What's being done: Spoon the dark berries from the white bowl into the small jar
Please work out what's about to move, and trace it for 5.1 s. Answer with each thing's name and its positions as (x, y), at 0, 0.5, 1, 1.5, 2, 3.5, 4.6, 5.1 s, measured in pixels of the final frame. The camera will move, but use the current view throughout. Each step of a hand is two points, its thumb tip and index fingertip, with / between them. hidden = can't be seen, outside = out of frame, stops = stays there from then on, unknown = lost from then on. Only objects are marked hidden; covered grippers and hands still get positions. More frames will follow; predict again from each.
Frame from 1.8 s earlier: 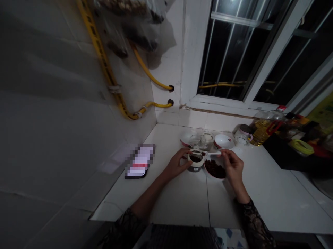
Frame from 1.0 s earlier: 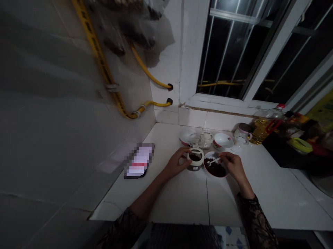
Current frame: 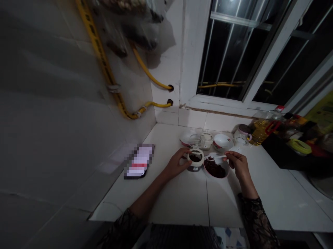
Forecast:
small white plastic spoon: (217, 157) (204, 156) (213, 161) (216, 160) (217, 157) (215, 160) (217, 160) (216, 156)
right hand: (225, 153)/(225, 154) (214, 160)/(208, 159) (218, 156)/(215, 157) (223, 154)/(222, 156) (224, 153)/(224, 154) (221, 156)/(220, 157) (224, 155)/(222, 157) (224, 152)/(222, 153)

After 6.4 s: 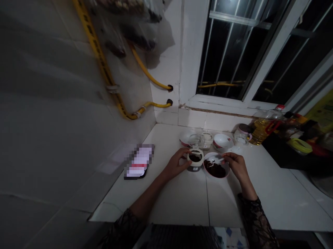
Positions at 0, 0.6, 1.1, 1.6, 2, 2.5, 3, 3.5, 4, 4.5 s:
small white plastic spoon: (217, 160) (216, 160) (215, 154) (219, 155) (213, 161) (217, 160) (218, 159) (202, 157) (215, 159) (216, 160)
right hand: (223, 155)/(221, 157) (223, 155)/(222, 156) (223, 150)/(221, 152) (227, 153)/(224, 153) (218, 156)/(216, 158) (223, 154)/(222, 156) (225, 155)/(224, 155) (211, 158)/(206, 158) (221, 155)/(217, 155) (223, 154)/(220, 156)

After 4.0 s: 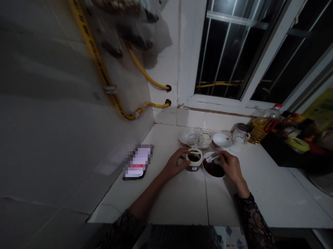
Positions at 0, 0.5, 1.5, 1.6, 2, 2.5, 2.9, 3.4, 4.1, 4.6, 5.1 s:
small white plastic spoon: (213, 158) (214, 160) (213, 153) (208, 152) (215, 154) (212, 160) (215, 159) (215, 160) (206, 152) (216, 155) (213, 162)

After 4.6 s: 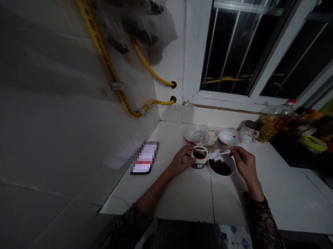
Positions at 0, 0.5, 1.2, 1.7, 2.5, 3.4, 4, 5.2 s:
small white plastic spoon: (223, 154) (219, 161) (222, 158) (223, 158) (206, 155) (219, 159) (221, 158) (222, 155)
right hand: (232, 149)/(229, 152) (224, 155)/(222, 158) (230, 154)/(228, 155) (231, 154)/(229, 154) (215, 158)/(209, 157) (224, 154)/(222, 157) (228, 153)/(225, 155) (230, 150)/(229, 152)

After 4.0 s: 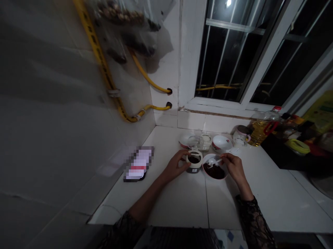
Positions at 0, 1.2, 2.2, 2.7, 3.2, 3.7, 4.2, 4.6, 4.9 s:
small white plastic spoon: (215, 162) (216, 159) (213, 162) (216, 161) (217, 160) (209, 155) (217, 156) (212, 162) (216, 161)

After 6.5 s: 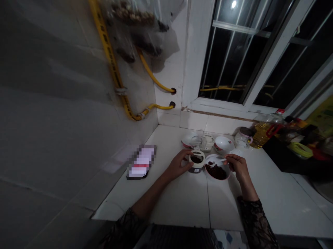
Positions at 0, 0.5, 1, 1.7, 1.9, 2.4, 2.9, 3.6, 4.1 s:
small white plastic spoon: (219, 160) (216, 155) (220, 156) (217, 162) (218, 161) (218, 159) (205, 159) (215, 163) (219, 163)
right hand: (226, 157)/(225, 158) (224, 152)/(223, 153) (228, 154)/(224, 154) (223, 157)/(222, 159) (225, 158)/(223, 158) (226, 156)/(225, 156) (212, 161)/(208, 160) (218, 159)/(216, 162) (226, 158)/(225, 158)

